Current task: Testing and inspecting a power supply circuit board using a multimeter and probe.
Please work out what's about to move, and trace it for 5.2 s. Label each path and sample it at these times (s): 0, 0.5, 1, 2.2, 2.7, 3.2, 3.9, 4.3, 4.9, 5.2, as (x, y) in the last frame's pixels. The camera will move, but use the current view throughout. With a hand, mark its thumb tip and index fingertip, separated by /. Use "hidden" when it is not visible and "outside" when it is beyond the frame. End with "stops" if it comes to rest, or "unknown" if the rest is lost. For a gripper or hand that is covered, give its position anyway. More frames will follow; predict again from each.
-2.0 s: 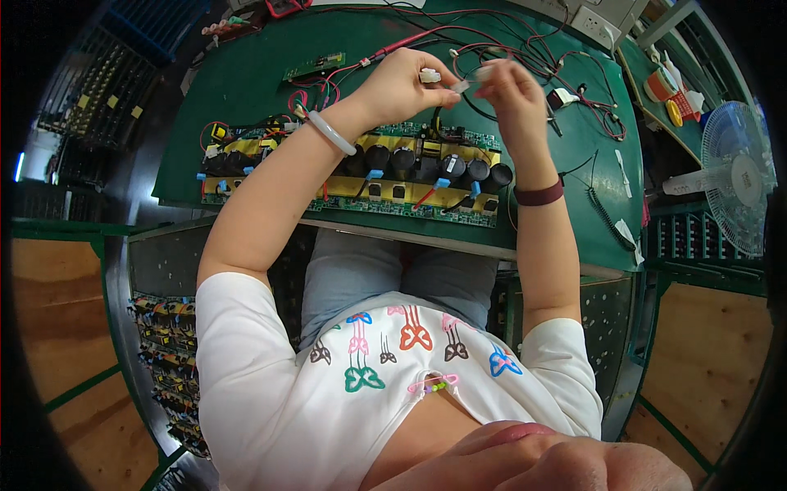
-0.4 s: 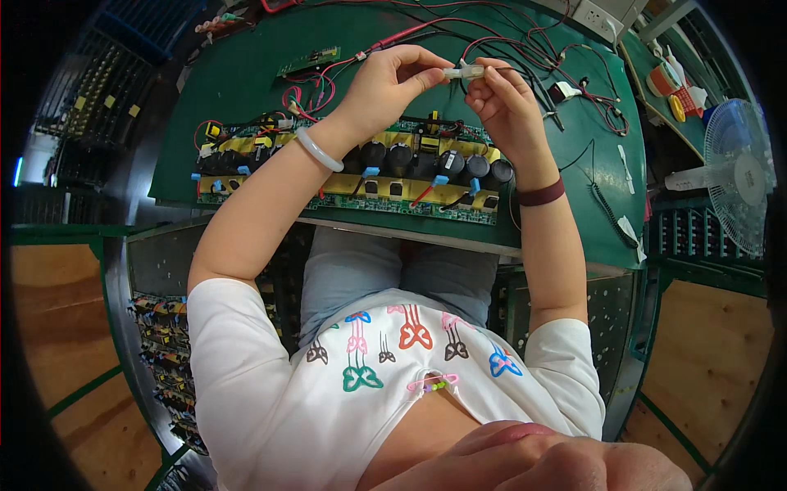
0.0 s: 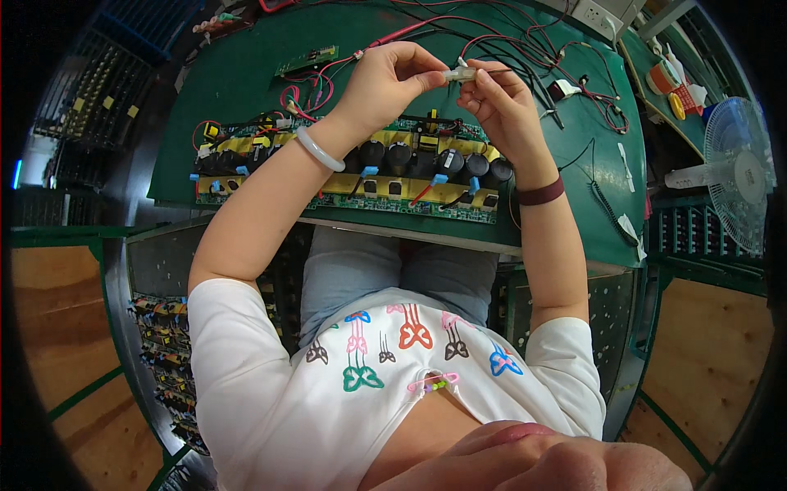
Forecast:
black test probe with yellow ground lead: (553, 114) hidden hidden (554, 181) (419, 222) (407, 224) (409, 228) (403, 225) (411, 232) (409, 229)
test cable with white plug: (467, 74) (448, 45) (480, 114) stops
left hand: (444, 78)/(444, 71) (421, 50)/(421, 38) (441, 192)/(459, 174) (453, 299)/(473, 280) (337, 241)/(344, 228) (344, 211)/(345, 201) (347, 212)/(348, 205) (345, 208)/(347, 203) (354, 212)/(353, 205) (355, 209)/(352, 202)
right hand: (485, 75)/(469, 63) (524, 57)/(498, 66) (554, 81)/(563, 78) (567, 179)/(554, 173) (412, 222)/(420, 204) (394, 219)/(409, 208) (394, 222)/(406, 211) stops

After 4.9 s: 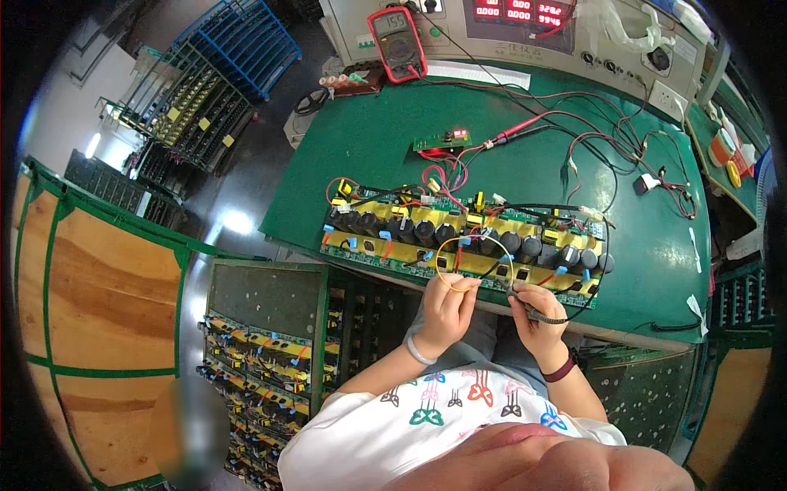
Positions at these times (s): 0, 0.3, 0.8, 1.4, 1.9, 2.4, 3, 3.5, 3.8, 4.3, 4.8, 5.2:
black test probe with yellow ground lead: (531, 311) (530, 308) (546, 318) (546, 317) (548, 316) (580, 294) (566, 186) (561, 210) (558, 206) (558, 198) (560, 197) (557, 204)
left hand: (474, 288)/(476, 281) (476, 286)/(476, 279) (473, 285)/(474, 279) (471, 288)/(472, 279) (476, 286)/(477, 282) (474, 285)/(476, 279) (467, 293)/(471, 286) (463, 300)/(467, 292) (464, 301)/(466, 294) (464, 297)/(469, 290) stops
right hand: (511, 299)/(522, 296) (510, 297)/(521, 293) (529, 302)/(540, 301) (529, 300)/(538, 298) (530, 300)/(539, 299) (557, 280)/(564, 274) (551, 199)/(552, 197) (547, 216)/(552, 207) (545, 211)/(550, 203) (548, 208)/(549, 200) (548, 213)/(550, 205) (542, 210)/(538, 203)

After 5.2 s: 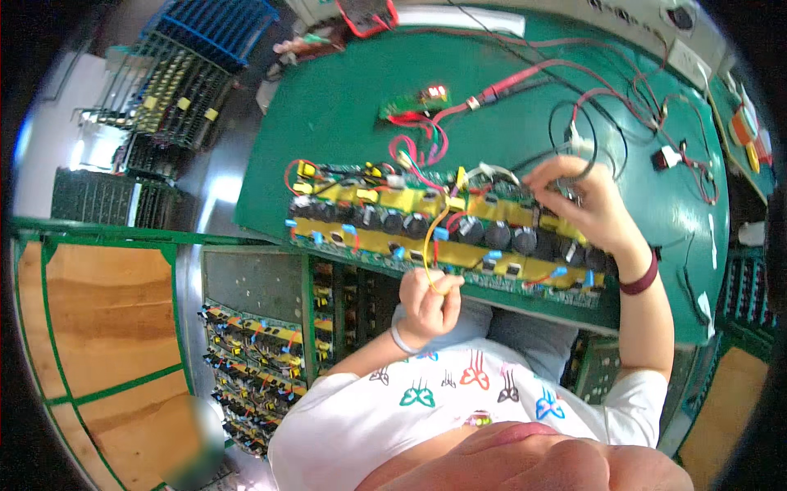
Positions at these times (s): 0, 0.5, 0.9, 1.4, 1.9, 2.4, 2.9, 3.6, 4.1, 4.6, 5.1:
black test probe with yellow ground lead: (562, 187) (559, 189) (559, 183) (555, 182) (675, 151) (666, 158) (668, 168) (671, 182) stops
test cable with white plug: (590, 148) (590, 148) (590, 148) (590, 148) (590, 148) (590, 148) (590, 148) (604, 162) (631, 137) (623, 139) (620, 141)
pink test wires with white connector: (403, 157) (403, 157) (403, 157) (403, 157) (403, 157) (403, 157) (403, 157) (403, 157) (403, 157) (439, 149) (432, 137)
left hand: (455, 285)/(459, 280) (456, 290)/(461, 284) (462, 285)/(465, 278) (458, 281)/(459, 277) (488, 293)/(495, 284) (620, 324)/(623, 321) (633, 295)/(635, 290) (583, 169)/(578, 154) (542, 148)/(540, 117) (438, 185)/(467, 169) (443, 182)/(465, 169)
right hand: (543, 194)/(538, 185) (544, 193)/(532, 185) (544, 191)/(535, 186) (538, 190)/(529, 185) (659, 126)/(642, 122) (649, 149)/(662, 135) (662, 146)/(684, 117) (609, 167)/(606, 146) (635, 145)/(634, 129) (630, 146)/(627, 129) (628, 148)/(625, 132)

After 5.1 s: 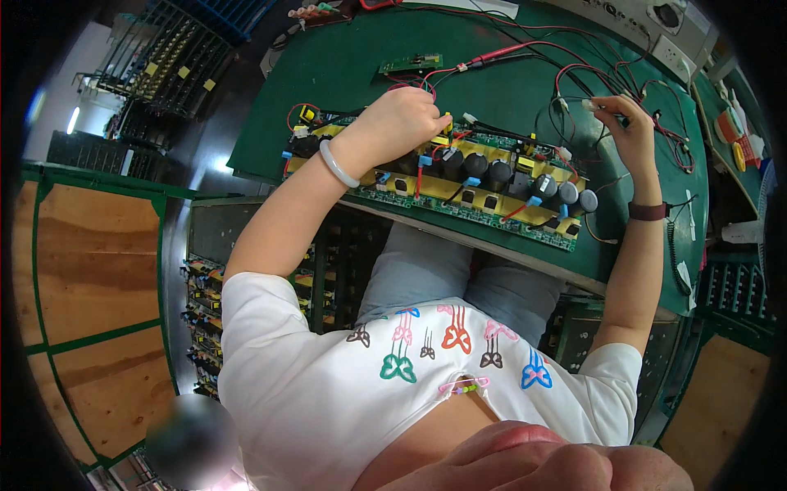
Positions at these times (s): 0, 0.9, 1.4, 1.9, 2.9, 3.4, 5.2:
power supply circuit board with capacitors and yellow heatsinks: (507, 183) (507, 183) (507, 183) (512, 187) (551, 205) (551, 197) (551, 197)
power supply circuit board with capacitors and yellow heatsinks: (363, 166) (363, 166) (363, 166) (364, 156) (402, 159) (393, 152) (396, 155)
test cable with white plug: (589, 106) (593, 115) hidden hidden (542, 108) stops
pink test wires with white connector: (418, 88) (351, 93) (359, 93) (360, 100) (372, 104) (365, 96) (340, 85)
left hand: (425, 128)/(446, 119) (348, 114)/(348, 112) (355, 106)/(358, 103) (306, 114)/(308, 115) (320, 112)/(322, 111) (352, 109)/(357, 99) (388, 122)/(390, 118)
right hand: (598, 115)/(595, 100) (606, 125)/(601, 109) (596, 126)/(594, 97) (460, 192)/(461, 153) (509, 205)/(509, 172) (453, 163)/(451, 137) (464, 125)/(471, 121)

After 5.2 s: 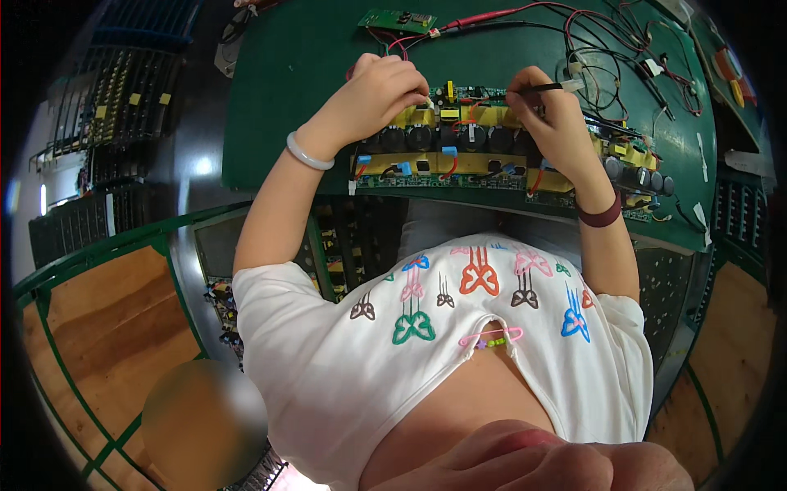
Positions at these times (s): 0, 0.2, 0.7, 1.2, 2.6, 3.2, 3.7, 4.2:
pink test wires with white connector: (359, 69) (357, 67) (366, 70) (370, 72) (371, 84) stops
left hand: (419, 99)/(420, 94) (425, 106)/(428, 100) (435, 107)/(437, 104) (443, 104)/(451, 92) (513, 74)/(513, 47) (555, 78)/(558, 59) (555, 84)/(557, 66) (554, 85)/(553, 72)
right hand: (510, 96)/(514, 91) (511, 97)/(516, 91) (515, 99)/(519, 91) (513, 101)/(515, 92) (595, 82)/(596, 56) (598, 74)/(593, 51) (592, 75)/(588, 56) (591, 78)/(586, 61)

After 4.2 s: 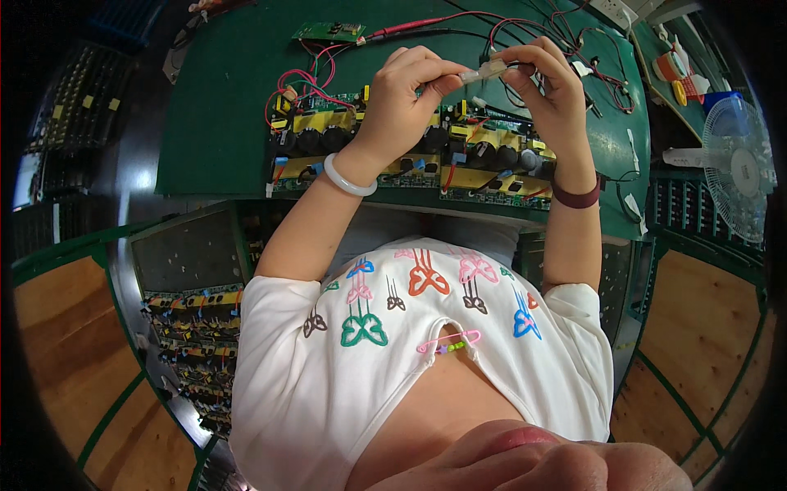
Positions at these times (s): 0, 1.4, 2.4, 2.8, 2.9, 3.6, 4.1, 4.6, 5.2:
black test probe with yellow ground lead: (592, 104) (592, 104) (592, 104) (592, 104) (592, 104) (615, 112) (631, 118) (675, 146) (660, 128)
test cable with white plug: (493, 69) (492, 81) (486, 87) (442, 26) outside (386, 24) stops
left hand: (461, 81)/(462, 69) (458, 85)/(455, 80) (455, 90)/(458, 89) (421, 41)/(411, 23) (403, 23)/(385, 3) (384, 103)/(383, 83) (435, 141)/(445, 122) (535, 216)/(563, 200) (562, 276)/(569, 273)
right hand: (502, 72)/(496, 55) (497, 83)/(495, 73) (490, 90)/(492, 77) (568, 77)/(570, 51) (601, 84)/(601, 68) (565, 69)/(567, 61) (624, 120)/(627, 116) (672, 145)/(676, 141) (671, 125)/(654, 104)

